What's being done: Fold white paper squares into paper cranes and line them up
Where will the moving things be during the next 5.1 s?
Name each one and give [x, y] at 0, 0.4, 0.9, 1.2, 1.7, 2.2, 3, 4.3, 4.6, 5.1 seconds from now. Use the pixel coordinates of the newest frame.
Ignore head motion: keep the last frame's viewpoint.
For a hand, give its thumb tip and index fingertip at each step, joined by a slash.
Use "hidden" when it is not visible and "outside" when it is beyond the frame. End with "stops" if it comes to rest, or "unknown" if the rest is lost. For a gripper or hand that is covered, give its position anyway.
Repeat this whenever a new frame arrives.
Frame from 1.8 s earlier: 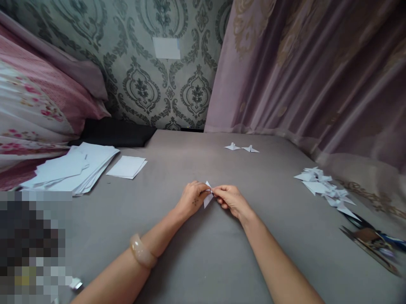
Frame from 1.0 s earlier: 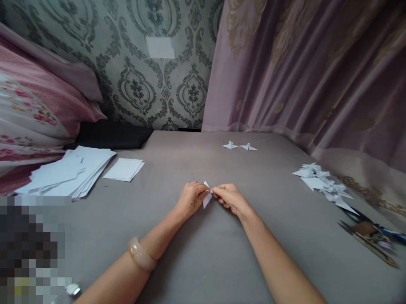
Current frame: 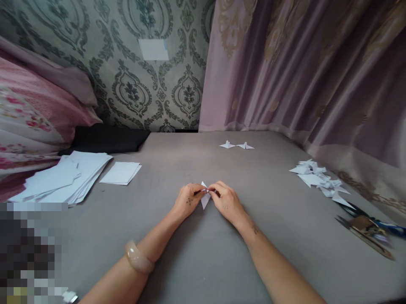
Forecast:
white paper crane: [206, 195] [206, 195] [194, 184] [194, 183] [196, 171] [211, 147] stops
left hand: [206, 191]/[209, 193] [205, 191]/[209, 193] [195, 184]/[194, 178] [192, 185]/[189, 180] [193, 172]/[193, 172] [210, 148]/[208, 150] [211, 147]/[207, 145] [104, 170]/[107, 168] [131, 176]/[118, 168] [121, 175]/[111, 170]

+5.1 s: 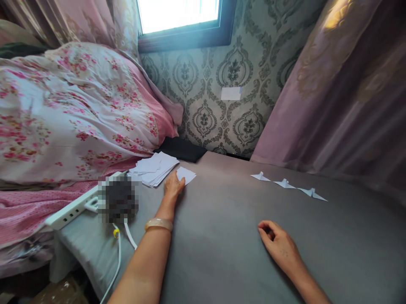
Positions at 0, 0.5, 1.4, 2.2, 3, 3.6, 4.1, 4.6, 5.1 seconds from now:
white paper square: [185, 176] [185, 176] [185, 176] [184, 174] [209, 165] [269, 220] [253, 220] [251, 226] [255, 237]
left hand: [182, 178]/[177, 172] [187, 183]/[178, 174] [185, 183]/[177, 173] [176, 179]/[177, 179] [208, 178]/[209, 178] [255, 211]/[263, 219] [252, 219]/[250, 216] [250, 223]/[247, 221] [246, 253]/[247, 233]
right hand: [261, 229]/[259, 229] [262, 230]/[259, 230] [263, 231]/[259, 231] [263, 231]/[259, 230] [261, 228]/[258, 227] [265, 223]/[259, 224] [269, 226]/[266, 235] [264, 236]/[252, 229] [268, 248]/[257, 243]

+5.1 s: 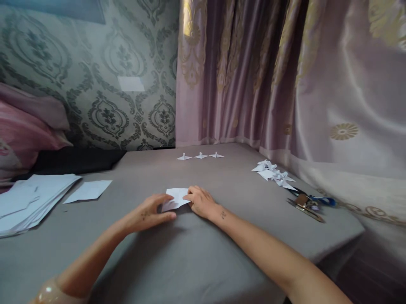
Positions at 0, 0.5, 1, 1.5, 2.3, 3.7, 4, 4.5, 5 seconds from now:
white paper square: [176, 198] [179, 201] [181, 199] [181, 200] [181, 198] [183, 187] [182, 196] [181, 196] [183, 199]
left hand: [173, 214]/[174, 200] [170, 209]/[170, 214] [173, 197]/[163, 206] [173, 199]/[165, 206] [175, 207]/[180, 207] [173, 192]/[176, 196] [176, 192]/[179, 196] [178, 193]/[179, 198] [171, 212]/[180, 208]
right hand: [191, 201]/[184, 204] [189, 208]/[186, 211] [190, 200]/[194, 207] [193, 198]/[194, 207] [191, 202]/[177, 199] [199, 188]/[200, 183] [189, 192]/[194, 184] [195, 197]/[186, 187] [189, 202]/[186, 207]

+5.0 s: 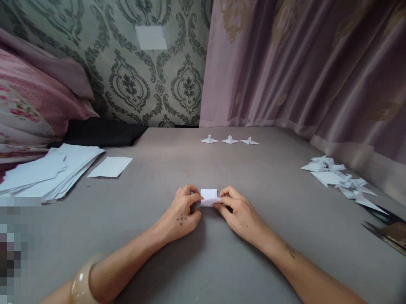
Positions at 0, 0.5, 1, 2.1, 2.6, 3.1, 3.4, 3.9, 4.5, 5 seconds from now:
left hand: [194, 211]/[206, 208] [202, 198]/[200, 206] [202, 200]/[199, 199] [206, 206]/[205, 208] [209, 203]/[208, 201] [202, 190]/[203, 197] [194, 210]/[205, 201] [201, 200]/[200, 206] [201, 200]/[196, 206] [198, 209]/[205, 212]
right hand: [217, 203]/[213, 208] [217, 198]/[220, 207] [216, 198]/[221, 204] [228, 205]/[216, 204] [215, 196]/[211, 197] [220, 200]/[207, 194] [217, 206]/[211, 207] [216, 199]/[216, 205] [215, 197]/[219, 204] [216, 204]/[204, 201]

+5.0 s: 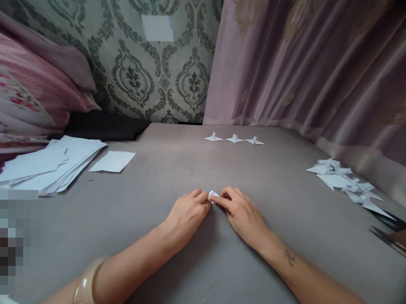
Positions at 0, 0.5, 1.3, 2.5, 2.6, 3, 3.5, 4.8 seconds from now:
white paper square: [214, 196] [212, 199] [216, 186] [224, 193] [224, 194] [222, 196] [219, 189] [203, 200]
left hand: [203, 208]/[209, 211] [198, 212]/[198, 219] [206, 196]/[208, 198] [219, 205]/[220, 202] [220, 205]/[221, 203] [218, 201]/[218, 205] [212, 196]/[213, 196] [208, 186]/[205, 187]
right hand: [222, 203]/[209, 200] [232, 209]/[218, 208] [235, 197]/[229, 189] [227, 200]/[220, 200] [225, 202]/[219, 199] [224, 204]/[218, 199] [220, 209]/[216, 199] [212, 211]/[207, 211]

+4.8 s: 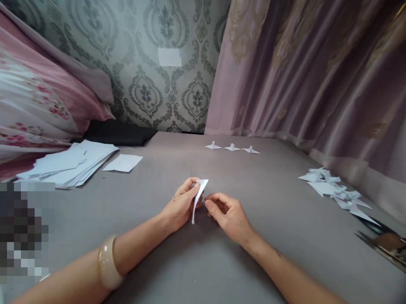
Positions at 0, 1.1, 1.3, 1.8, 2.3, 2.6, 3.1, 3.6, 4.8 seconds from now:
white paper square: [199, 196] [205, 201] [205, 201] [209, 204] [211, 194] [209, 190] [202, 187] [204, 186] [208, 185]
left hand: [204, 183]/[202, 185] [205, 199]/[211, 183] [206, 199]/[211, 184] [212, 200]/[213, 184] [205, 189]/[204, 185] [202, 186]/[201, 189] [192, 186]/[188, 179] [192, 202]/[204, 184] [208, 192]/[205, 196]
right hand: [206, 203]/[202, 205] [210, 201]/[209, 202] [210, 201]/[208, 201] [211, 205]/[208, 202] [215, 194]/[214, 192] [222, 188]/[227, 180] [220, 197]/[211, 193] [216, 203]/[211, 196] [222, 194]/[219, 198]

